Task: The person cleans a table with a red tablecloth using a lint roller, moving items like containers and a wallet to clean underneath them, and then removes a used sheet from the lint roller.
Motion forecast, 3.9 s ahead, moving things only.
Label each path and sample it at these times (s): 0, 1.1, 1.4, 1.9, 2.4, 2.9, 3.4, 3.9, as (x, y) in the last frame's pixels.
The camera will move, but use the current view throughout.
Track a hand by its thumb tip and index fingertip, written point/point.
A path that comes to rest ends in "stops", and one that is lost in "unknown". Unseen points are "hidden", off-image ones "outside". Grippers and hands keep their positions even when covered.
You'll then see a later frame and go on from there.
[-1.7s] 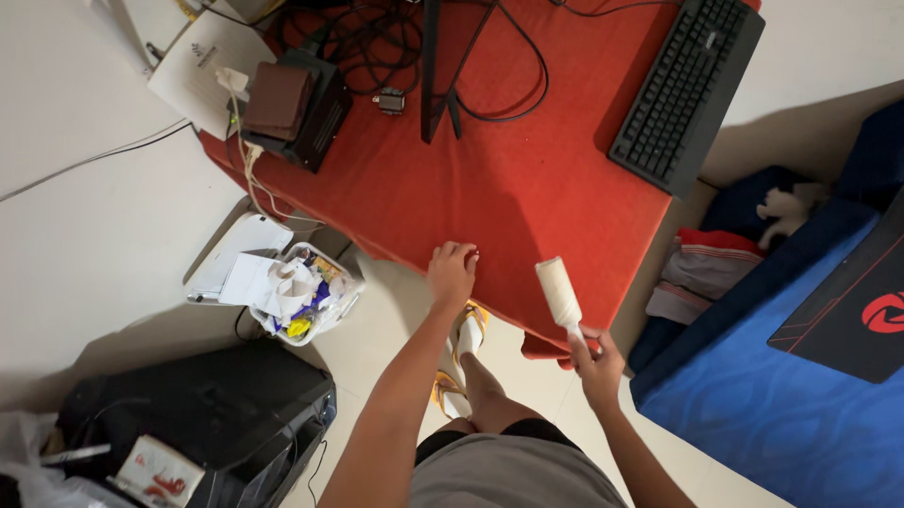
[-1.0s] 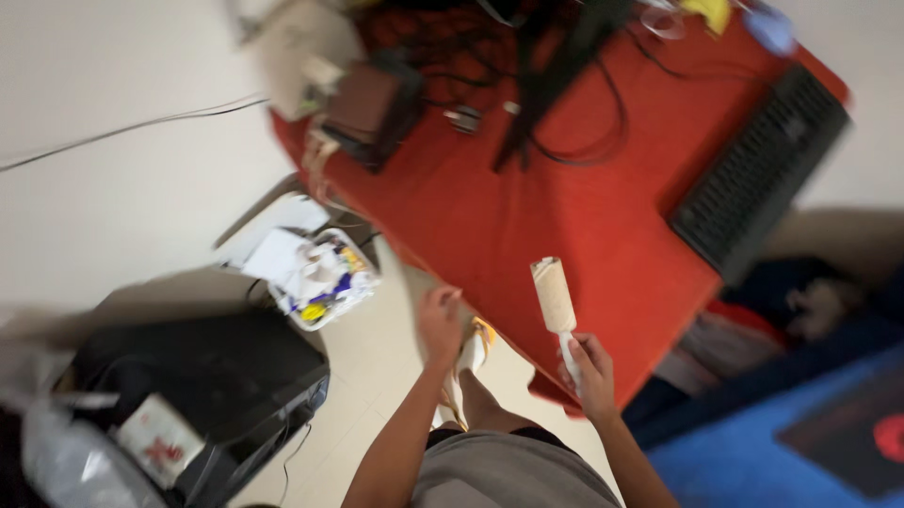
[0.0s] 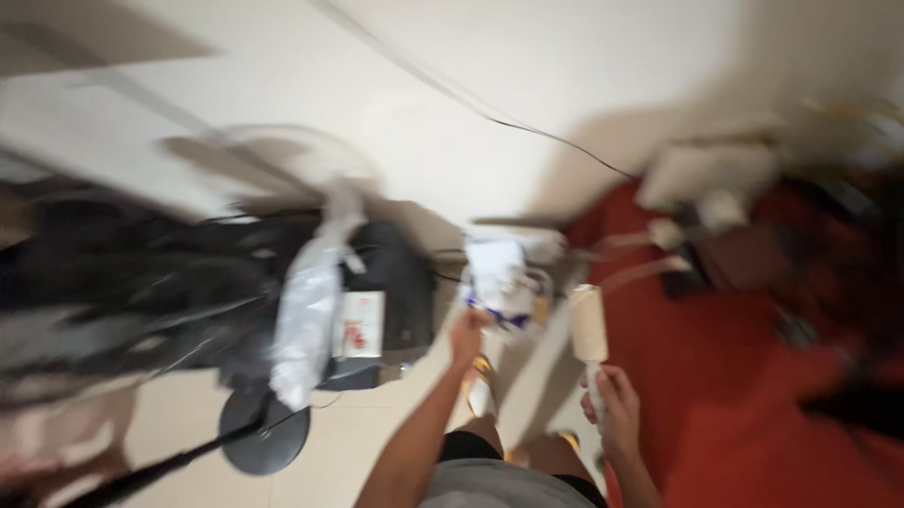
white lint roller: (590, 340) (487, 272) (486, 279) (491, 266) (499, 280) (503, 280) (515, 279) (540, 275)
left hand: (485, 313)/(483, 313) (499, 337)/(491, 326) (475, 354)/(471, 332) (488, 346)/(473, 326) (493, 371)/(473, 348) (521, 394)/(483, 359) (545, 401)/(494, 362) (559, 390)/(506, 361)
right hand: (602, 374)/(593, 376) (534, 328)/(521, 316) (559, 316)/(556, 304) (544, 333)/(545, 324) (535, 366)/(534, 362) (564, 383)/(563, 383) (600, 380)/(601, 381) (627, 374)/(630, 368)

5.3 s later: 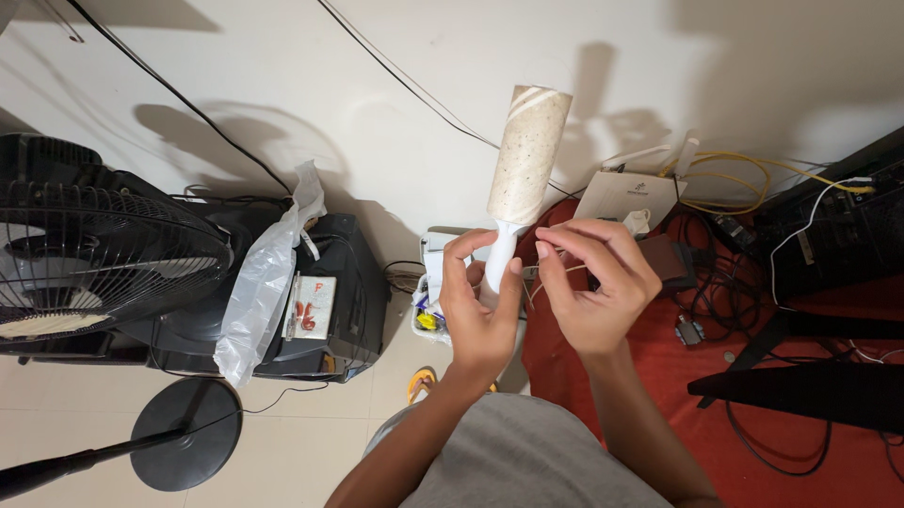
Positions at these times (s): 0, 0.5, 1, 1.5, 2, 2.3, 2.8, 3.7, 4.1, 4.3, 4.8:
white lint roller: (523, 176) (522, 175) (520, 173) (521, 173) (495, 176) (499, 184) (514, 182) (526, 173) (525, 168) (524, 169) (538, 172)
left hand: (518, 263)/(493, 235) (520, 265)/(494, 237) (519, 266)/(495, 239) (514, 261)/(489, 239) (500, 259)/(475, 233) (504, 264)/(475, 243) (515, 267)/(484, 241) (513, 260)/(495, 241) (508, 260)/(497, 239) stops
right hand: (545, 240)/(550, 227) (543, 227)/(549, 218) (541, 222)/(545, 215) (555, 223)/(560, 217) (553, 233)/(558, 226) (554, 237)/(558, 229) (539, 242)/(544, 233) (532, 229)/(536, 221) (534, 222)/(541, 222) (535, 224)/(544, 220) (547, 228)/(551, 222)

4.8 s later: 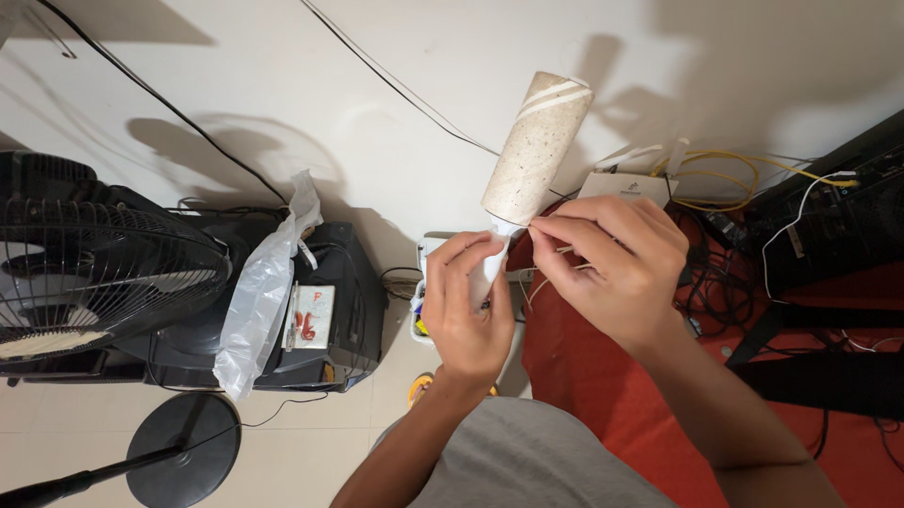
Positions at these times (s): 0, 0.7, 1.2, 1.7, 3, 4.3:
white lint roller: (527, 172) (534, 164) (535, 159) (536, 159) (541, 156) (542, 152)
left hand: (498, 263)/(490, 241) (506, 261)/(498, 236) (504, 259)/(502, 236) (508, 259)/(503, 235) (519, 261)/(509, 237) (515, 256)/(513, 240)
right hand: (538, 227)/(542, 221) (546, 221)/(551, 218) (545, 217)/(553, 213) (550, 213)/(558, 212) stops

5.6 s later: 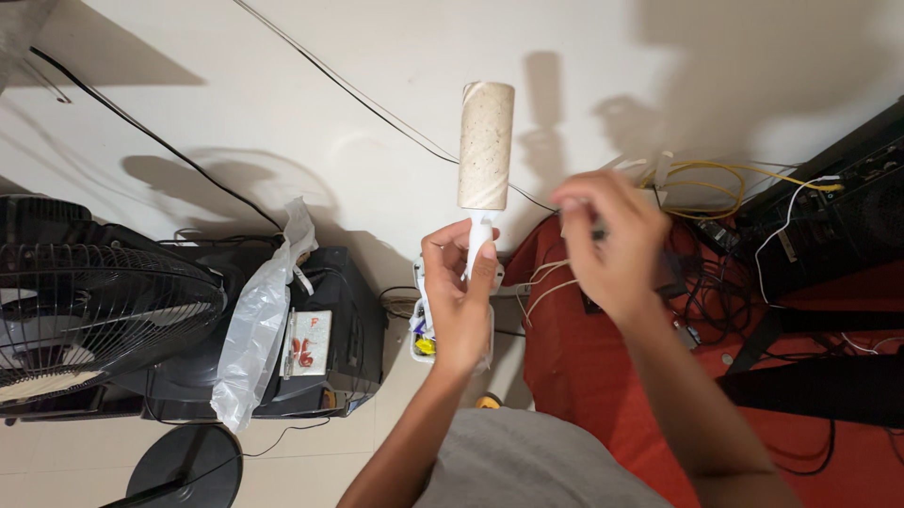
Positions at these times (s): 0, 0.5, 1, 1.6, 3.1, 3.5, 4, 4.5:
white lint roller: (483, 169) (493, 172) (498, 162) (493, 161) (506, 179) (501, 188) (490, 203) (475, 206)
used lint roller sheet: hidden hidden hidden hidden (518, 177) (518, 178) (518, 176) (484, 177)
left hand: (491, 246)/(473, 227) (481, 255)/(473, 238) (491, 258)/(479, 236) (493, 256)/(477, 233) (502, 269)/(486, 251) (484, 260)/(503, 263) (462, 257)/(507, 263) (465, 260)/(499, 266)
right hand: (568, 199)/(558, 198) (544, 217)/(550, 208) (520, 211)/(526, 206) (521, 209)/(523, 211) (550, 195)/(559, 190) (570, 162)/(582, 161) (585, 143)/(593, 144) (520, 217)/(526, 186)

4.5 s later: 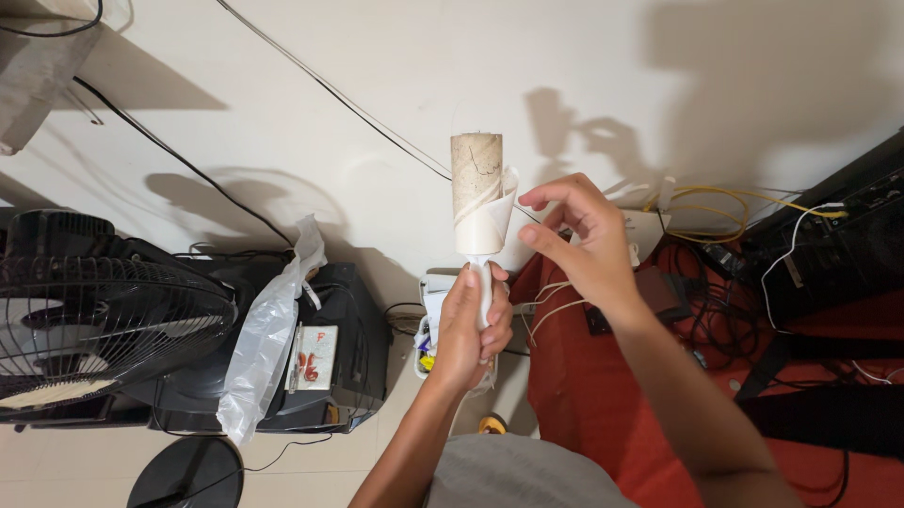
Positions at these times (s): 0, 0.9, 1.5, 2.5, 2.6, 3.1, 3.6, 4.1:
white lint roller: (479, 219) (489, 220) (493, 222) (490, 253) (491, 255) (453, 263) (463, 256) (427, 289)
used lint roller sheet: (487, 190) (497, 185) (504, 187) (533, 195) (537, 194) (547, 181) (568, 186) (579, 180)
left hand: (469, 270)/(502, 277) (497, 282)/(487, 275) (491, 279)/(492, 276) (470, 293)/(490, 295) (467, 292)/(492, 294) (426, 303)/(476, 318) (443, 291)/(472, 300) (426, 321)/(440, 342)
right hand: (522, 229)/(529, 200) (517, 214)/(527, 207) (531, 205)/(538, 205) (572, 164)/(578, 166) (574, 161)/(581, 164) (614, 147)/(612, 154) (646, 152)/(642, 159) (637, 170)/(629, 173)

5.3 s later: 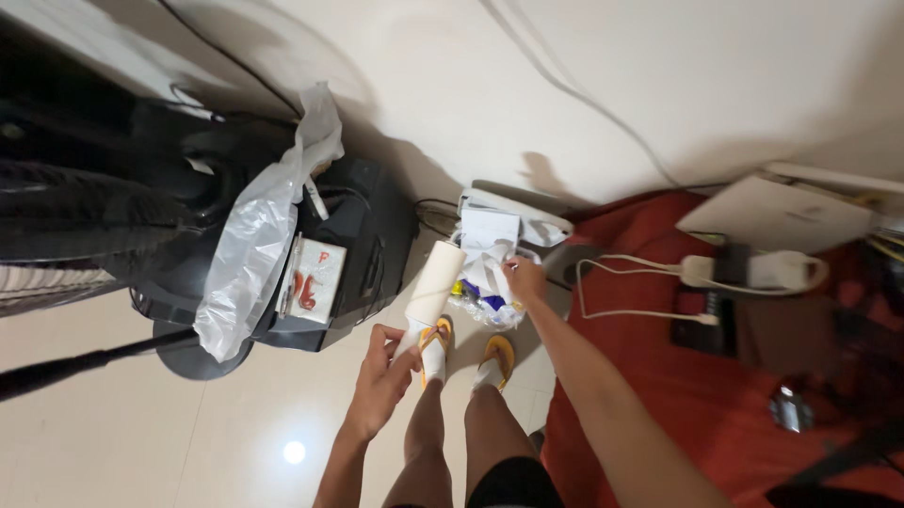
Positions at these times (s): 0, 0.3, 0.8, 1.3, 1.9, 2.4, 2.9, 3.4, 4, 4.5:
white lint roller: (428, 296) (435, 280) (430, 263) (412, 301) (404, 325) (417, 364) (277, 364) (379, 295) (390, 315) (415, 323)
left hand: (413, 349)/(403, 342) (426, 334)/(408, 318) (424, 336)/(398, 317) (408, 387)/(372, 364) (396, 433)/(397, 404) (378, 452)/(426, 450) (276, 445)/(333, 447) (343, 372)/(373, 360) (379, 359)/(392, 354) (398, 383)/(403, 370)
right hand: (503, 267)/(508, 263) (502, 269)/(507, 266) (453, 336)/(477, 295) (436, 371)/(441, 372) (503, 390)/(504, 390) (539, 405)/(540, 408) (554, 336)/(553, 333) (506, 261)/(506, 259) (516, 245)/(511, 241) (516, 248)/(527, 246)

